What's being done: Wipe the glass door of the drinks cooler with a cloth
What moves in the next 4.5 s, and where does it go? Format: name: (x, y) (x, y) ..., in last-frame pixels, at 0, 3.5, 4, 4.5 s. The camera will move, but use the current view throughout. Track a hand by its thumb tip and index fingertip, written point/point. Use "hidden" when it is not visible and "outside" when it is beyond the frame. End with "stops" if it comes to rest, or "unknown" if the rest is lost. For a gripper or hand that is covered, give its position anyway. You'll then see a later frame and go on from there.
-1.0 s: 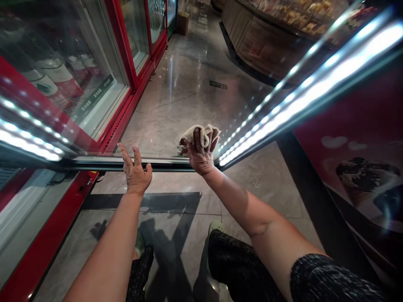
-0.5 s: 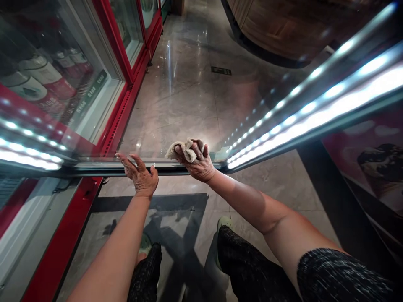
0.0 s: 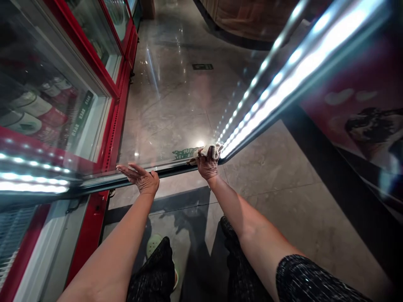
beige cleaning cloth: (207, 154) (132, 158) (107, 167) (90, 167)
left hand: (154, 173)/(130, 164) (103, 180)/(69, 173) (96, 180)/(68, 171) (98, 181)/(74, 169)
right hand: (196, 157)/(197, 150) (134, 154)/(128, 152) (105, 160)/(104, 159) (102, 182)/(93, 187)

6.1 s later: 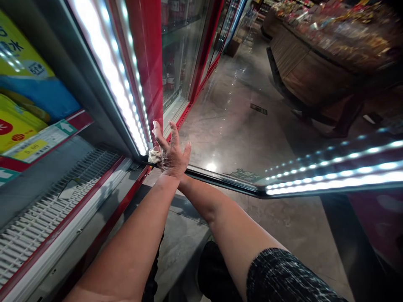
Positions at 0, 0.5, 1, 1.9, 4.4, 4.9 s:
beige cleaning cloth: hidden hidden hidden (222, 162) (330, 195) (304, 181)
left hand: (192, 144)/(173, 121) (187, 144)/(173, 122) (173, 141)/(170, 122) (185, 147)/(153, 144) unknown

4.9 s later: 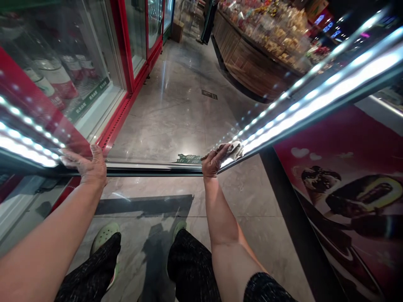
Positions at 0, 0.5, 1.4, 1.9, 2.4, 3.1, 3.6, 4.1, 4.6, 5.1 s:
beige cleaning cloth: (229, 151) (211, 149) (178, 156) (162, 157) (162, 158) (139, 148) (110, 152) (101, 147) (71, 145) (53, 144)
left hand: (100, 147)/(62, 150) (101, 144)/(55, 144) (97, 149)/(61, 138) (100, 148)/(57, 131) (106, 152)/(56, 130) (87, 158)/(60, 132) (71, 157)/(66, 135) (33, 149)/(42, 130) outside (12, 142)/outside
right hand: (213, 153)/(227, 145) (194, 150)/(210, 143) (164, 162)/(169, 150) (153, 167)/(150, 156) (153, 166)/(148, 158) (133, 160)/(123, 152) (115, 164)/(105, 163) (105, 161)/(93, 158) (76, 162)/(67, 160) (62, 159)/(47, 154)

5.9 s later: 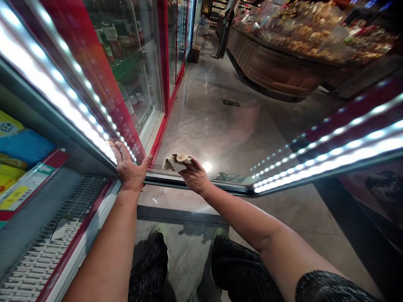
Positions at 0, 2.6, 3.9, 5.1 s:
beige cleaning cloth: (178, 163) (273, 158) (285, 159) (243, 163)
left hand: (151, 155)/(120, 140) (175, 159)/(146, 149) (170, 156)/(142, 152) (178, 159)/(141, 151)
right hand: (182, 173)/(174, 172) (269, 155)/(290, 148) (260, 163)/(280, 152) (228, 169)/(229, 161)

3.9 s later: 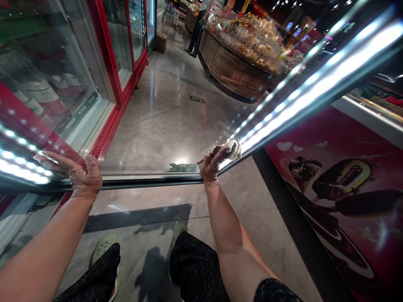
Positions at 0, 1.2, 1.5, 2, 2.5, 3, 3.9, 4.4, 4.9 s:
beige cleaning cloth: (224, 152) (193, 158) (193, 153) (184, 151) (172, 151) (153, 159) (131, 153) (126, 161) (94, 163)
left hand: (95, 155)/(50, 152) (108, 159)/(48, 152) (105, 160)/(56, 151) (99, 163)/(44, 150) (92, 164)/(41, 151) (97, 166)/(43, 151) (79, 168)/(50, 151) (84, 174)/(56, 154) (71, 171)/(43, 153)
right hand: (205, 157)/(221, 146) (179, 165)/(180, 157) (175, 161)/(176, 154) (165, 162)/(164, 153) (158, 162)/(156, 148) (144, 170)/(137, 157) (126, 170)/(108, 157) (123, 174)/(103, 164) (103, 178)/(86, 175)

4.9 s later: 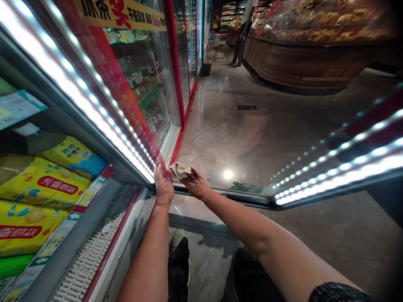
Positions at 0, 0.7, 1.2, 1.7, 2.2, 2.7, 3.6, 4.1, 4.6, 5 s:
beige cleaning cloth: (180, 171) (159, 166) (144, 155) (159, 163) (184, 176) (221, 187) (242, 186) (255, 187) (264, 175) (281, 166)
right hand: (185, 182)/(176, 179) (164, 178)/(157, 175) (152, 175)/(143, 168) (163, 178)/(156, 170) (189, 190)/(183, 188) (218, 198)/(206, 186) (233, 193)/(226, 182) (242, 192)/(240, 180) (248, 178)/(256, 166) (280, 164)/(303, 158)

